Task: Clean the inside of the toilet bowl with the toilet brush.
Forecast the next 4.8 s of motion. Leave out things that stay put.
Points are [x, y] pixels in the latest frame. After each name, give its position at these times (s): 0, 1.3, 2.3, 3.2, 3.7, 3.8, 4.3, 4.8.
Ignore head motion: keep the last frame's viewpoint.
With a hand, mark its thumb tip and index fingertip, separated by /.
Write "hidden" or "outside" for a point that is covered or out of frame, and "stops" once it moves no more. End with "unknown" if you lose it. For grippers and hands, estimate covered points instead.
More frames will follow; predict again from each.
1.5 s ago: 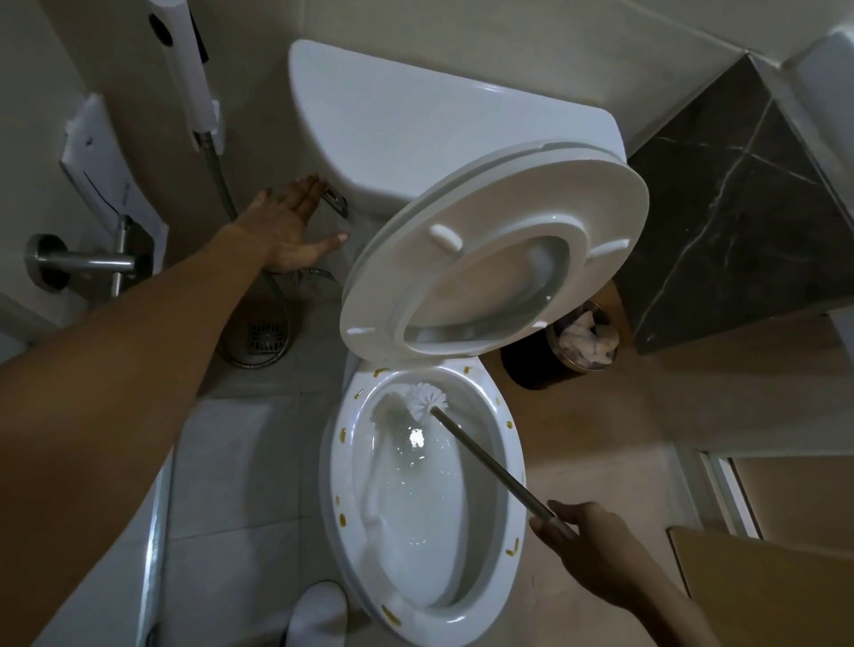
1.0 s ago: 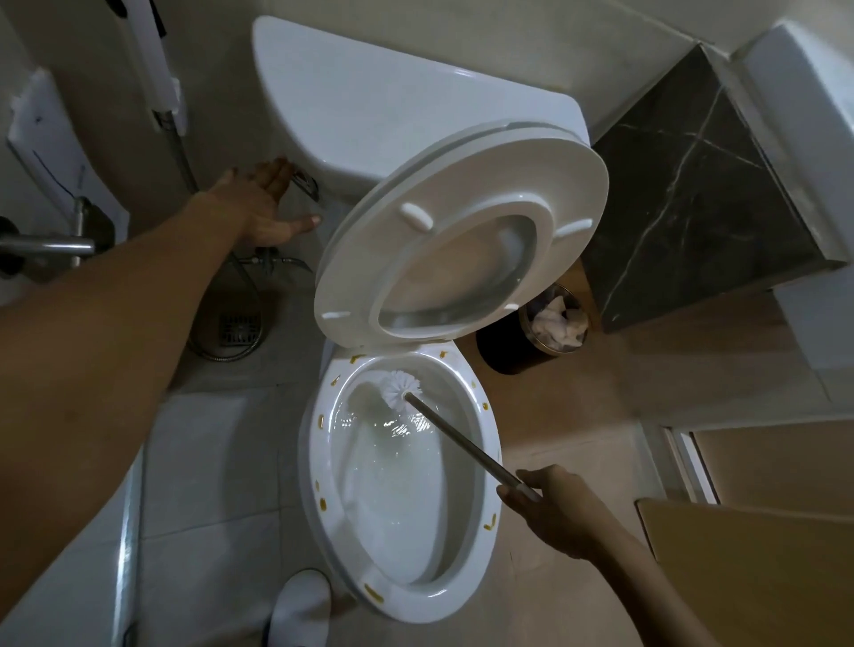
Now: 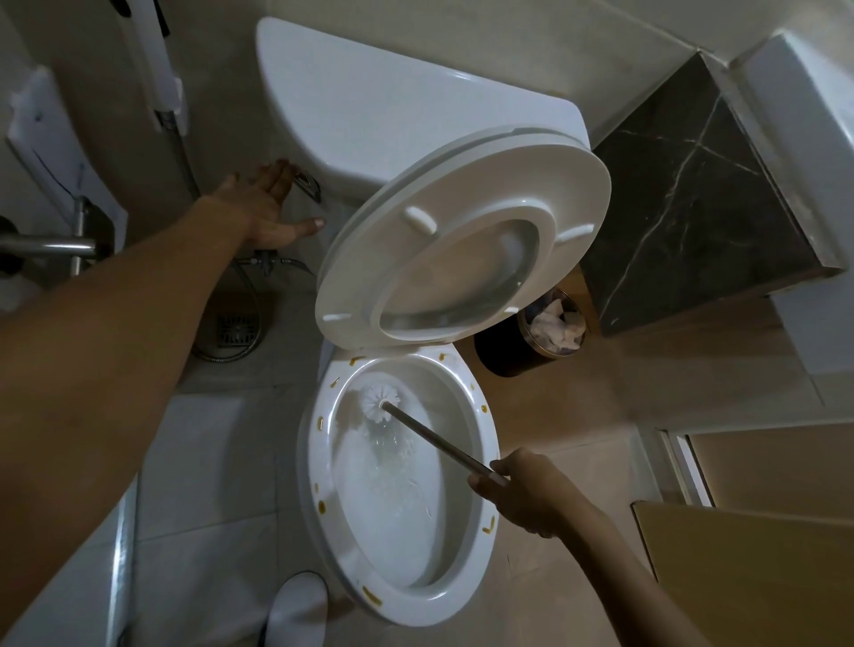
white toilet brush with metal handle: [444, 444] [452, 454] [504, 490] [677, 529] [803, 541] [813, 541] [746, 508] [617, 509]
left hand: [321, 224]/[291, 166] [321, 224]/[291, 168] [299, 202]/[265, 145] [614, 204]/[595, 126] [640, 238]/[626, 178] [638, 239]/[623, 181] [630, 244]/[622, 189] [624, 254]/[623, 195]
right hand: [470, 466]/[485, 477] [479, 480]/[492, 486] [530, 514]/[531, 527] [655, 532]/[641, 502] [776, 549]/[743, 499] [786, 552]/[753, 504] [741, 540]/[731, 510] [608, 525]/[617, 522]

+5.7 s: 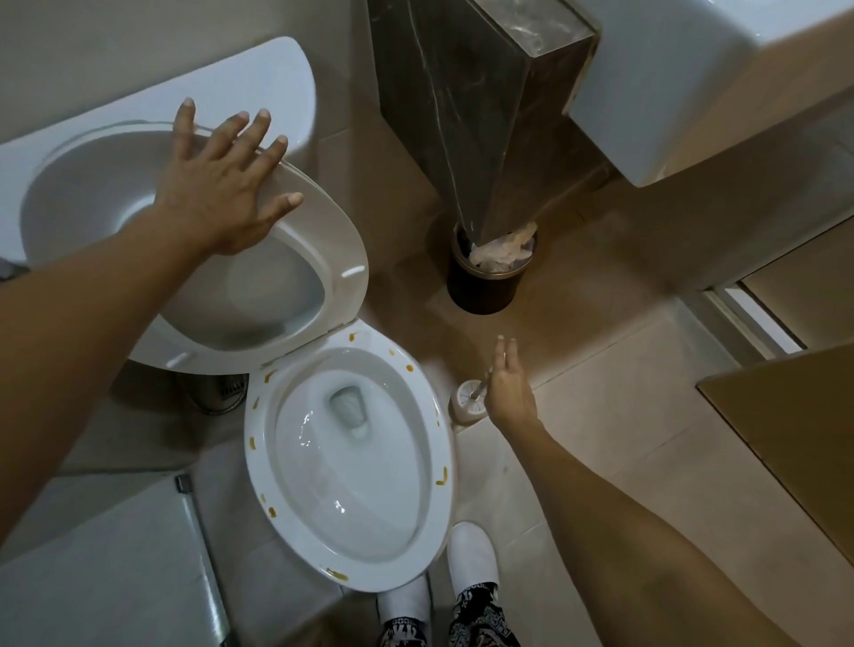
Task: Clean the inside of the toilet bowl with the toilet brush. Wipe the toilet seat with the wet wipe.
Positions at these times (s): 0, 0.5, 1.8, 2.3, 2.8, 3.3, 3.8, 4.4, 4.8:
left hand: [299, 191]/[279, 127] [301, 188]/[279, 125] outside outside unknown
right hand: [492, 383]/[503, 336] [490, 374]/[516, 336] [213, 40]/outside outside outside unknown

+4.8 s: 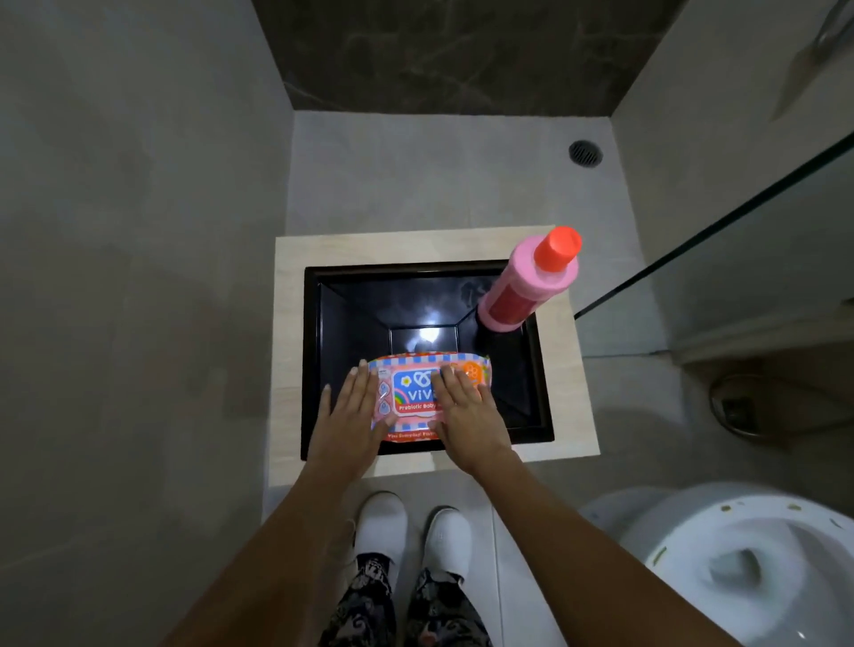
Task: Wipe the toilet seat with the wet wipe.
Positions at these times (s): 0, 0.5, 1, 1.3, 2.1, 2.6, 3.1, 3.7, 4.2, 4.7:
left hand: [394, 409]/[371, 365] [398, 417]/[379, 374] [390, 419]/[377, 368] [395, 419]/[376, 369] [411, 402]/[395, 349] [419, 408]/[399, 350] [420, 407]/[398, 350] [424, 407]/[398, 346] stops
right hand: [432, 415]/[437, 365] [424, 413]/[432, 363] [422, 406]/[431, 361] [427, 388]/[432, 351] [433, 338]/[433, 311] [449, 398]/[453, 394] [438, 402]/[446, 403] [445, 405]/[444, 384] [471, 339]/[464, 337] [476, 346]/[471, 350]

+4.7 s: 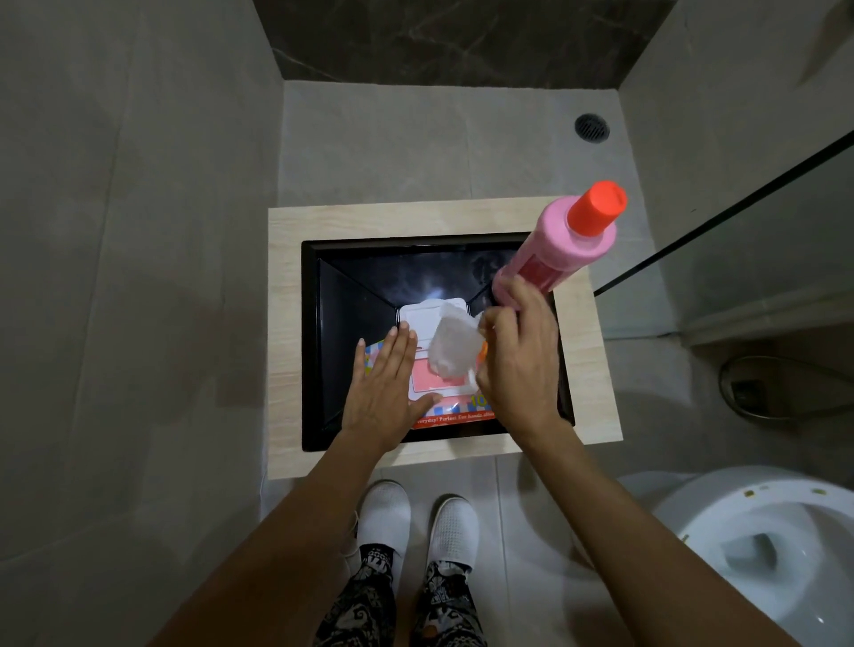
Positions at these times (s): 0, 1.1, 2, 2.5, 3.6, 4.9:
white wet wipe: [456, 345] [475, 350] [517, 345] [502, 371] [590, 385] outside
left hand: [440, 387]/[408, 325] [442, 386]/[408, 325] [468, 347]/[432, 281] [453, 415]/[434, 373] [475, 401]/[462, 346] [705, 624]/[726, 587]
right hand: [500, 322]/[493, 327] [478, 369]/[482, 372] [547, 352]/[549, 355] [529, 413]/[525, 372] [629, 426]/[617, 382] outside

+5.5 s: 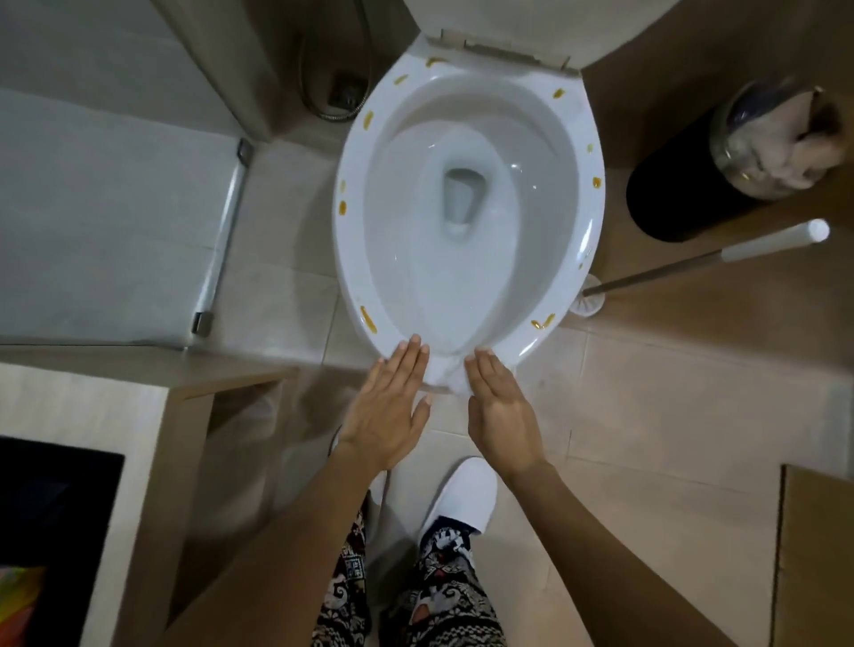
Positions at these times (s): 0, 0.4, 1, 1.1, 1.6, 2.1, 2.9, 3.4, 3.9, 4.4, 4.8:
white wet wipe: [460, 374] [466, 369] [458, 368] [473, 366] [510, 343] [512, 348] [540, 312] [517, 338] [558, 280] [581, 240] [569, 266]
left hand: [427, 393]/[420, 342] [426, 400]/[423, 345] [423, 389]/[423, 338] [420, 389]/[423, 338] [462, 359]/[466, 315] [473, 352]/[471, 306] [472, 353]/[467, 311] [472, 355]/[471, 312] [510, 370]/[528, 338] stops
right hand: [486, 409]/[475, 367] [448, 399]/[463, 352] [438, 411]/[453, 358] [453, 407]/[467, 355] [499, 376]/[508, 333] [501, 378]/[509, 338] [539, 336]/[541, 300] [512, 368]/[516, 330] [560, 305]/[564, 269] [579, 261]/[584, 230] [570, 291]/[571, 256]

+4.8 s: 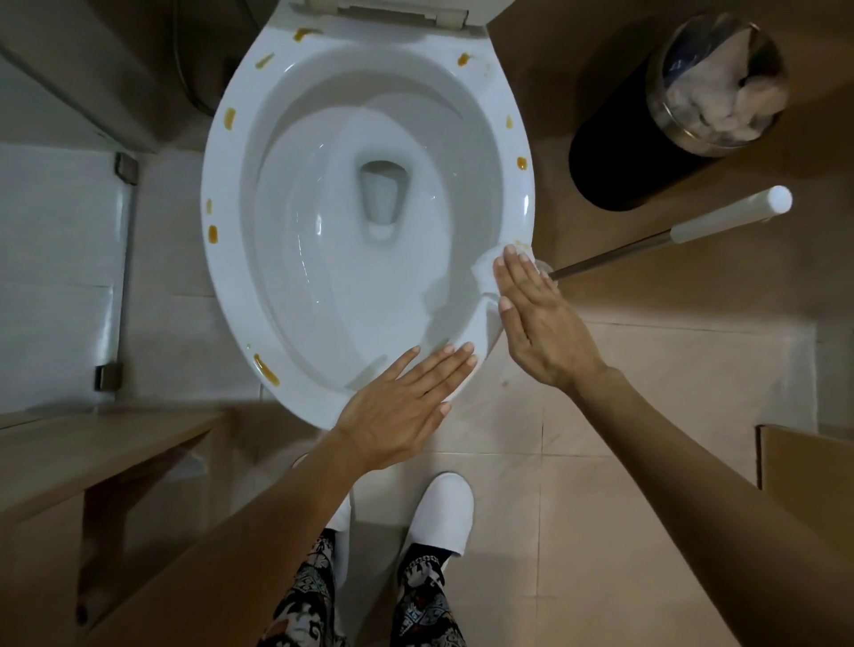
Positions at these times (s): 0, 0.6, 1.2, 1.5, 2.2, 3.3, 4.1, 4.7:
white wet wipe: [502, 268] [513, 212] [510, 167] [511, 190] [506, 155] [473, 88] [471, 82] [439, 60]
left hand: [446, 397]/[468, 352] [466, 368]/[481, 319] stops
right hand: [506, 299]/[504, 255] [513, 242]/[513, 202] [495, 194]/[508, 153] [497, 221]/[510, 178] [493, 184]/[505, 143] [460, 116]/[470, 81] [467, 133]/[479, 85] [418, 104]/[433, 48]

